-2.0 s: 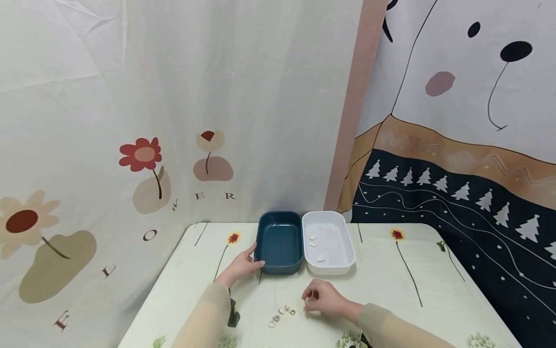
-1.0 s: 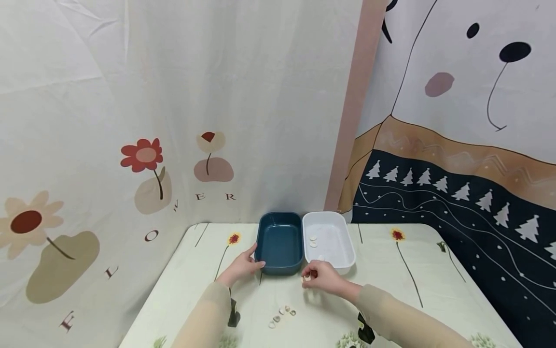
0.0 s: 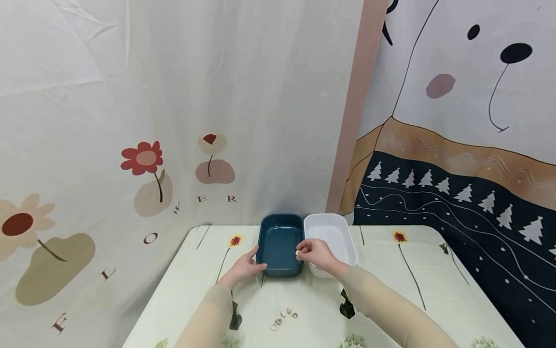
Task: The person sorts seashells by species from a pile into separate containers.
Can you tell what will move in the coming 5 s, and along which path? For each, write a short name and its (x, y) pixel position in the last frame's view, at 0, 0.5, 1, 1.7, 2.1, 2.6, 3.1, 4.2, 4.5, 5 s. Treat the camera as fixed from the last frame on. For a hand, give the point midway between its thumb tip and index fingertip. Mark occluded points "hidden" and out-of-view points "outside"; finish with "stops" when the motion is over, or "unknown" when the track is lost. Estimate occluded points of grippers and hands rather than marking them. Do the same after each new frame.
white seashell: (298, 252) (295, 248) (292, 246) (291, 262) stops
brown-rimmed seashell: (295, 315) (295, 315) (295, 315) (295, 315) (295, 315) (295, 315) (295, 315) (294, 313) (295, 307) (292, 281)
right hand: (289, 255) (287, 249) (285, 246) (286, 257) (285, 285) (285, 313) (285, 319) (286, 316) (286, 307) (283, 282)

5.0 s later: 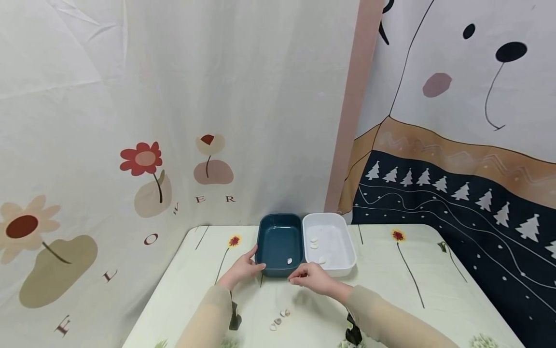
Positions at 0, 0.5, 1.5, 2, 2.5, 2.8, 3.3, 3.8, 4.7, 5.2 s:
brown-rimmed seashell: (291, 281) (295, 260) (292, 245) (288, 264) hidden hidden hidden hidden hidden hidden
right hand: (282, 282) (286, 261) (284, 246) (285, 245) (281, 262) (277, 286) (277, 309) (276, 313) (278, 316) (282, 310)

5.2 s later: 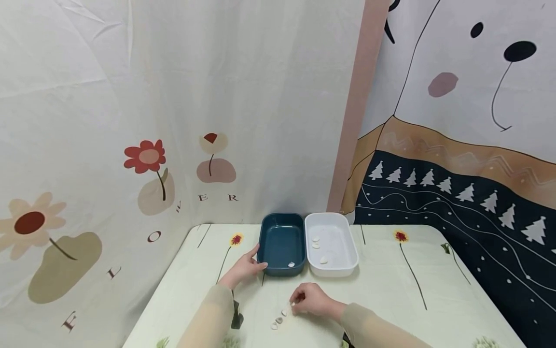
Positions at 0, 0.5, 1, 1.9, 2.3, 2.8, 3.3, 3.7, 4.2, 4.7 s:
small cream seashell: (293, 304) (295, 286) (298, 271) (298, 246) (298, 243) (299, 262) stops
right hand: (284, 309) (287, 290) (289, 275) (289, 247) (288, 243) (289, 246) (280, 272) (275, 301) (274, 312) (274, 313)

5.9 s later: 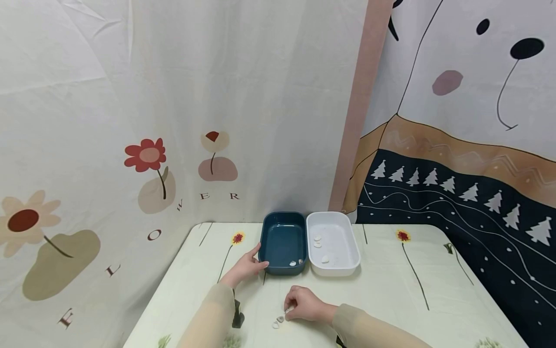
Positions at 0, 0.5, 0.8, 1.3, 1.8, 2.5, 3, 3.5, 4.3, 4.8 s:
small tan seashell: (288, 310) (288, 310) (288, 310) (289, 280) (292, 258) (273, 255) stops
pale round seashell: (275, 325) (275, 325) (275, 325) (275, 325) (275, 325) (275, 325) (277, 324) (284, 313) (288, 277) (291, 257)
right hand: (278, 316) (279, 315) (279, 313) (280, 283) (284, 260) (275, 273) (267, 330) (274, 323) unknown

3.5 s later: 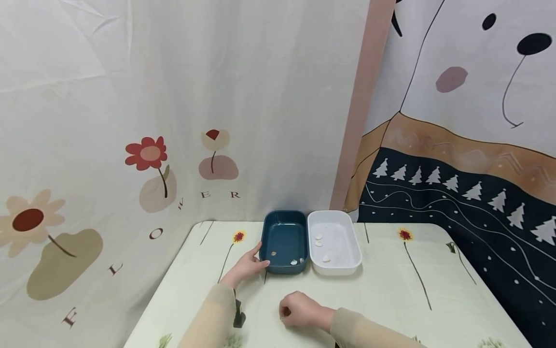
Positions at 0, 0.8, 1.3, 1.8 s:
pale round seashell: (285, 312) (289, 276) (292, 256) (292, 256)

